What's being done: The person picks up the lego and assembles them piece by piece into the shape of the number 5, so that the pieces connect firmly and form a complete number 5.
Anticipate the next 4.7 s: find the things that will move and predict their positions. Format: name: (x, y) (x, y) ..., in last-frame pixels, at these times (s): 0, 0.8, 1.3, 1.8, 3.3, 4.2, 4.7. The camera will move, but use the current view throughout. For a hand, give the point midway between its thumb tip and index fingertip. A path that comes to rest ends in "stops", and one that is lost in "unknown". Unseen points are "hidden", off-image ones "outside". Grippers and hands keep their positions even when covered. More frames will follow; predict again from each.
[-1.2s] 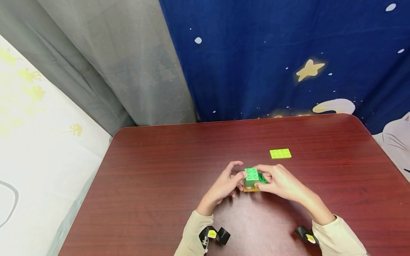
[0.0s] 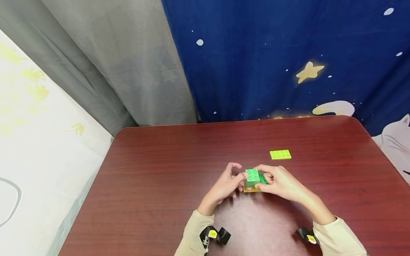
right hand: (250, 181) (251, 181) (262, 173) (277, 167) (286, 155) (283, 155) (284, 157)

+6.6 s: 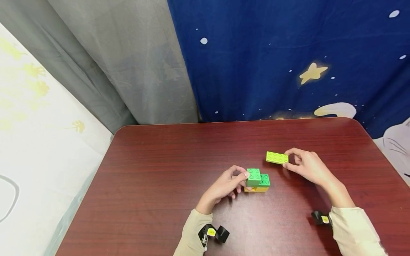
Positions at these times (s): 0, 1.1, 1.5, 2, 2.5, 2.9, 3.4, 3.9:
lime green flat lego plate: (277, 158) (276, 159) (274, 159) (273, 160) (267, 168) (263, 170) (261, 172) (259, 172)
right hand: (281, 161) (281, 162) (280, 163) (279, 165) (272, 171) (268, 174) stops

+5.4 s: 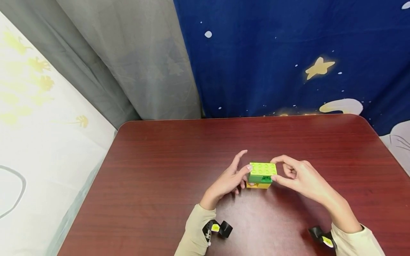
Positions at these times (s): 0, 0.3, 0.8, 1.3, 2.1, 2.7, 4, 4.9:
left hand: (247, 160) (247, 161) (247, 162) (249, 166) stops

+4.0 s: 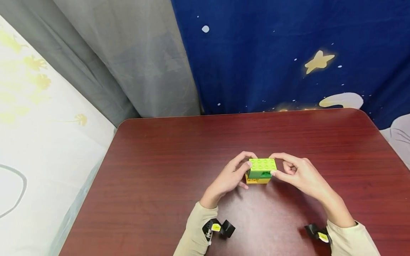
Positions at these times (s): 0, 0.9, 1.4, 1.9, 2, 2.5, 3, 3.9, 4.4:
lime green flat lego plate: (263, 165) (263, 165) (264, 166) (264, 166) (264, 166) (264, 165) (263, 161) (260, 155) (258, 154)

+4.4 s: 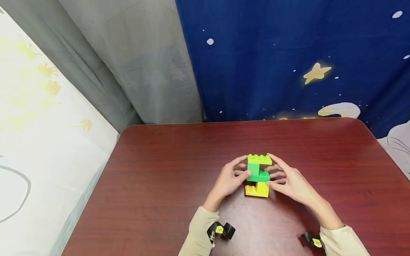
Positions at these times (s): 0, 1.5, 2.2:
left hand: (246, 165) (245, 172) (244, 176)

